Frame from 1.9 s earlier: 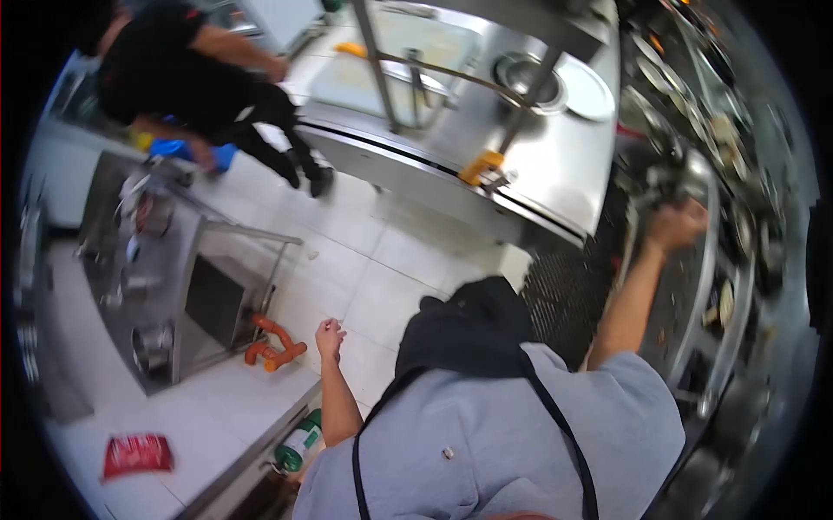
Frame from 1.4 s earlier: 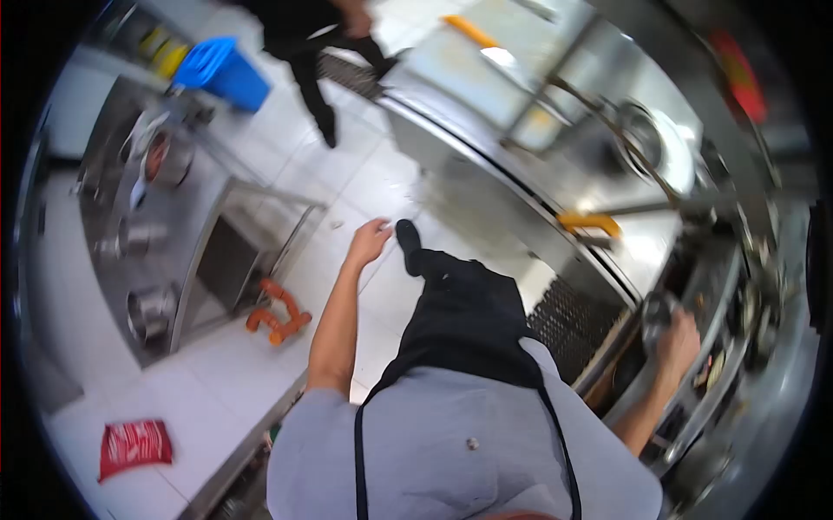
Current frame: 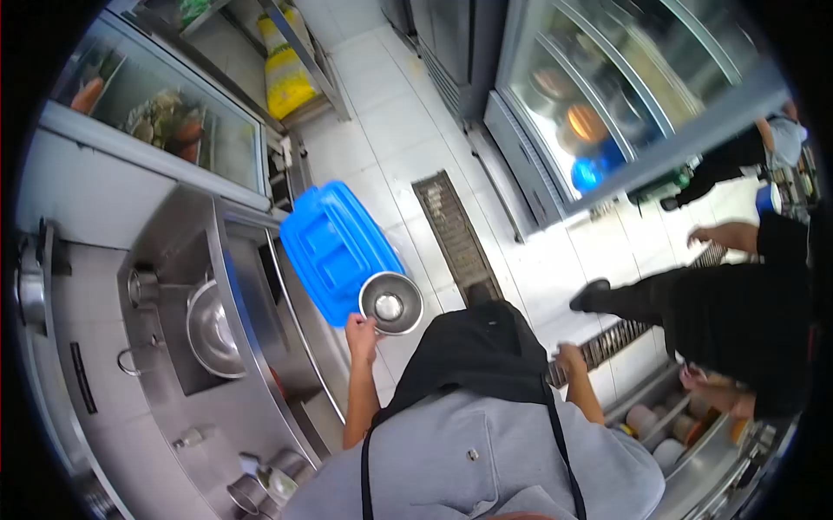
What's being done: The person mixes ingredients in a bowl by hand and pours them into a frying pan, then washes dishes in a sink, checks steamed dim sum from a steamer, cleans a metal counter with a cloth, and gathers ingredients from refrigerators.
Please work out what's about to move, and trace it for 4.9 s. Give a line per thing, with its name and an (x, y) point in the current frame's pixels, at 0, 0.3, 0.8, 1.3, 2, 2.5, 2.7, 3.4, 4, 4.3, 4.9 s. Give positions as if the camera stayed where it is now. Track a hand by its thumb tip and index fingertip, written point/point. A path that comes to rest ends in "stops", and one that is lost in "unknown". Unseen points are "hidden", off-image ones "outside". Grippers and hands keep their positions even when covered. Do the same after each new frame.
small steel mixing bowl: (391, 303) (355, 205) (320, 37) (349, 1) outside outside outside outside stops
left hand: (372, 318)/(365, 321) (344, 225)/(338, 227) (308, 46)/(303, 48) (332, 5)/(331, 5) outside outside outside outside stops
right hand: (553, 357)/(558, 349) (462, 94)/(458, 87) outside outside outside unknown

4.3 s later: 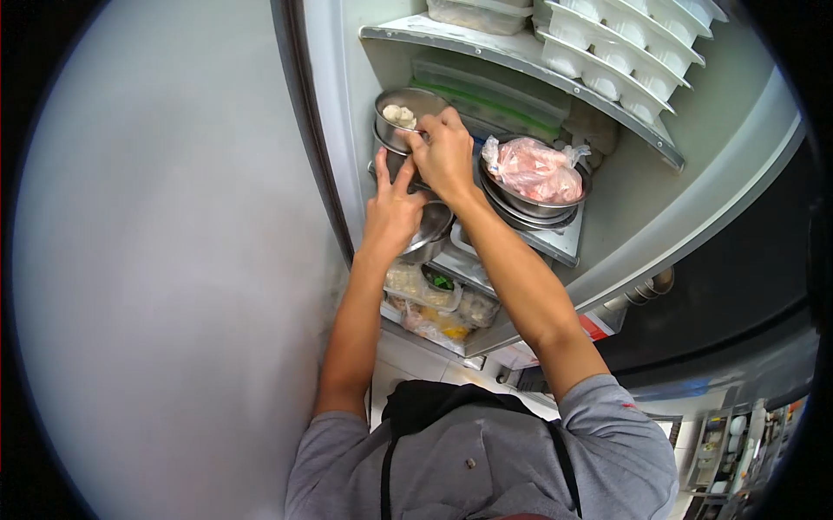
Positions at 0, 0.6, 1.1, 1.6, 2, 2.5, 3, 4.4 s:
small steel mixing bowl: (424, 224) (415, 225) (403, 279) (401, 282) (414, 234) (418, 207) (423, 211) (511, 387)
small steel pot of white pieces: (409, 116) (394, 27) hidden hidden hidden hidden hidden hidden
small steel pot of raw meat: (406, 151) (430, 147) stops
left hand: (414, 205)/(427, 198) (408, 195)/(415, 192) (372, 266)/(364, 270) (370, 281)/(359, 288) (381, 232)/(367, 241) (382, 198)/(371, 204) (388, 199)/(377, 205) (402, 431)/(405, 439)
right hand: (405, 132)/(419, 129) outside (416, 106)/(413, 93) (425, 137)/(426, 133) (436, 150)/(429, 142) (428, 150)/(432, 141) (430, 127)/(424, 124) (531, 382)/(528, 360)

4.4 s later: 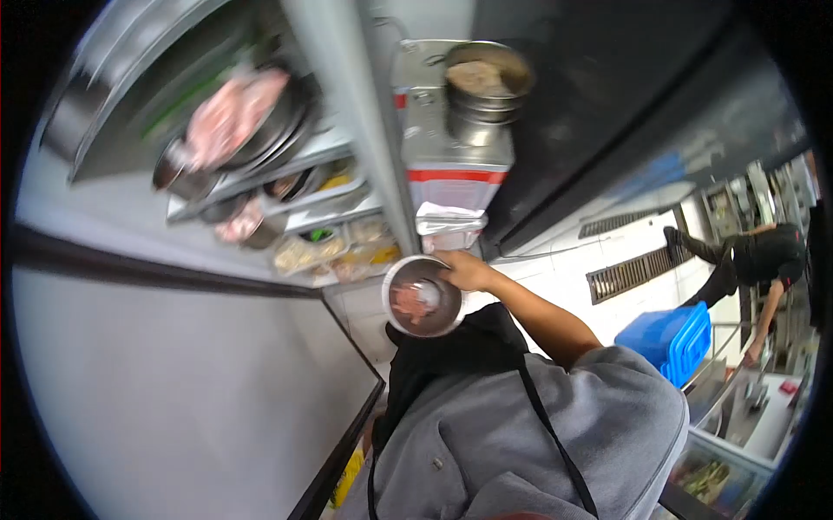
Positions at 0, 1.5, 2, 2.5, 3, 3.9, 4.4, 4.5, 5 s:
small steel mixing bowl: (423, 296) (698, 244) (693, 220) (684, 152) (675, 138) (682, 143) stops
glass refrigerator door: hidden (718, 120) (768, 197) (760, 223) (788, 181) stops
left hand: (379, 390)/(390, 393) (690, 250)/(686, 237) (687, 224)/(679, 218) (683, 160)/(671, 155) (669, 142)/(669, 142) (701, 158)/(692, 153) (707, 162)/(698, 158) (715, 155)/(707, 150) (738, 81)/(733, 66)
right hand: (443, 277)/(426, 257) (721, 135)/(719, 128) (773, 238)/(778, 231) (789, 276)/(785, 261) (784, 235)/(789, 240) (769, 128)/(771, 123) (758, 123)/(759, 119) (758, 121)/(759, 116) (746, 93)/(749, 89)

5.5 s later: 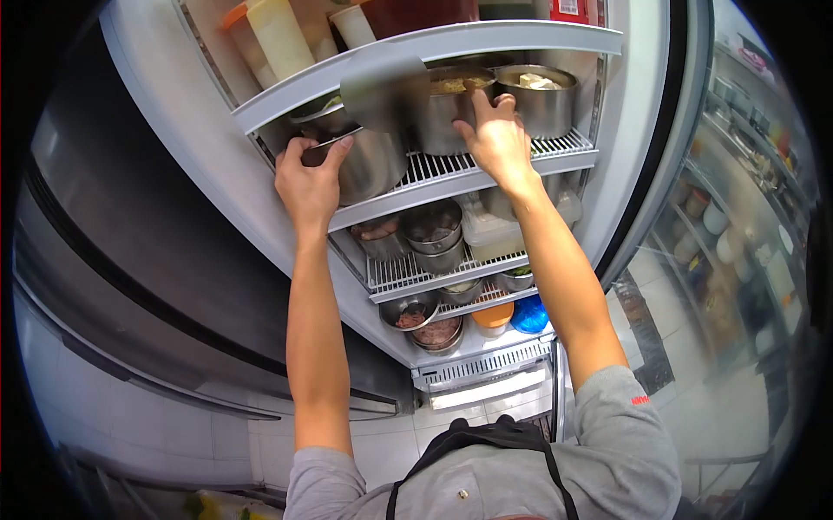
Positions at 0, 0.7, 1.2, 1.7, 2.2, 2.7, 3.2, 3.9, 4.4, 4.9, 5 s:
steel bowl of green vegetables: (325, 110) (448, 81) (533, 82) (454, 69) (454, 69) (454, 69) (454, 69) hidden hidden hidden hidden
steel pot of bagged marinated meat: (354, 159) (339, 152) (355, 160) (410, 233) (567, 259) (606, 274) (632, 209) (609, 214) (559, 314) (508, 327) (503, 331)
clear plastic tub of yellow strips: hidden hidden hidden hidden (357, 117) (352, 134) (348, 163) (360, 219) (279, 289) (250, 429) (246, 441)
round orange plastic lid: hidden hidden hidden hidden hidden (340, 95) (320, 112) (242, 190) (198, 249) (190, 394) (183, 412)
left hand: (347, 141)/(316, 147) (334, 143)/(308, 149) (316, 137)/(299, 144) (365, 275)/(332, 255) (354, 99)/(330, 97) (351, 109)/(320, 90) (318, 132)/(302, 115) (334, 152)/(316, 128) (182, 339)/(173, 306) (198, 441)/(188, 419) (198, 444)/(189, 428)
right hand: (458, 120)/(472, 81) (453, 84)/(480, 56) (563, 93)/(578, 90) (483, 175)/(502, 107) (569, 315)/(636, 286) (619, 334)/(681, 308) (670, 252)/(722, 243) (674, 178)/(683, 171) (563, 357)/(603, 331) (491, 345)/(515, 344) (483, 347)/(506, 343)

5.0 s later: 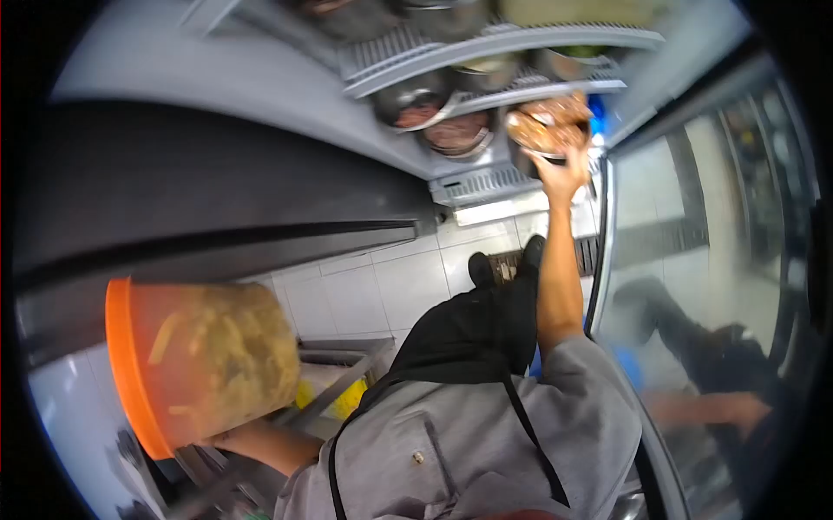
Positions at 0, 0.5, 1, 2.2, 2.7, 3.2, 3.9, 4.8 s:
steel pot of bagged marinated meat: (549, 133) (417, 291) (185, 442) hidden hidden hidden hidden hidden
clear plastic tub of yellow strips: (212, 361) (273, 478) (308, 492) (327, 376) (386, 355) (395, 342) (389, 330) (396, 303)
round orange plastic lid: (133, 368) (250, 472) (303, 498) (304, 377) (399, 374) (390, 348) (389, 341) (415, 239)
left hand: (160, 402)/(149, 381) (283, 511)/(265, 500) outside/(322, 519) (307, 336)/(328, 333) (413, 315)/(432, 302) (404, 290)/(422, 278) (404, 283)/(422, 278) (396, 258)/(412, 254)
right hand: (526, 153)/(558, 150) (440, 314)/(451, 286) (192, 444)/(180, 429) (306, 412)/(282, 365) (370, 409)/(350, 393) (360, 372)/(332, 343) (349, 352)/(330, 322) (370, 327)/(355, 317)

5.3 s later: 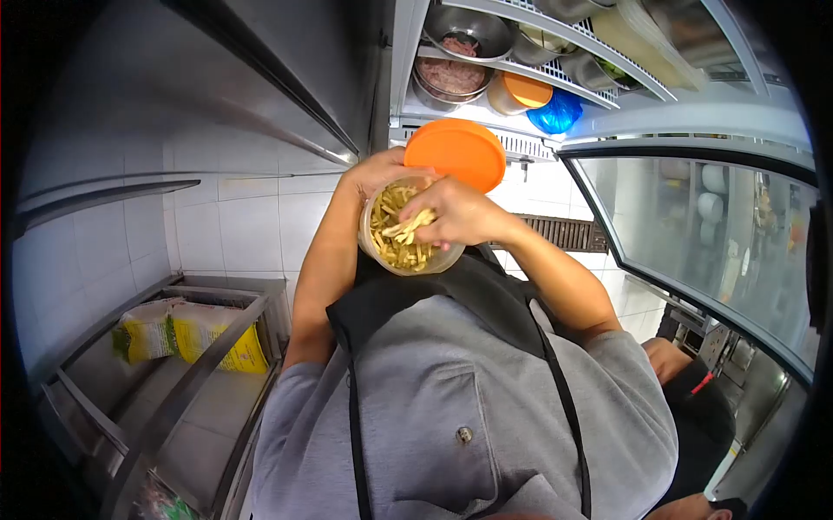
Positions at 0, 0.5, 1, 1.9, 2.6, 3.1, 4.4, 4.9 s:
small steel mixing bowl: (467, 34) (467, 34) (467, 34) (467, 34) (467, 34) (467, 34) (457, 36) (575, 220)
glass refrigerator door: (696, 227) (696, 227) (696, 227) (696, 227) (696, 227) (696, 227) (696, 227) (763, 234)
clear plastic tub of yellow strips: (411, 225) (428, 162) (424, 155) (504, 208) (521, 224) hidden hidden hidden
round orange plastic lid: (456, 156) (476, 111) (469, 105) (523, 203) (534, 200) hidden hidden hidden
left hand: (431, 169)/(441, 165) (452, 116)/(464, 117) (444, 110)/(454, 113) (517, 162)/(518, 165) (531, 248)/(529, 173) unknown
right hand: (423, 238)/(404, 225) (485, 40)/(478, 22) (513, 57)/(504, 33) (548, 198)/(554, 169) (531, 244)/(540, 196) unknown

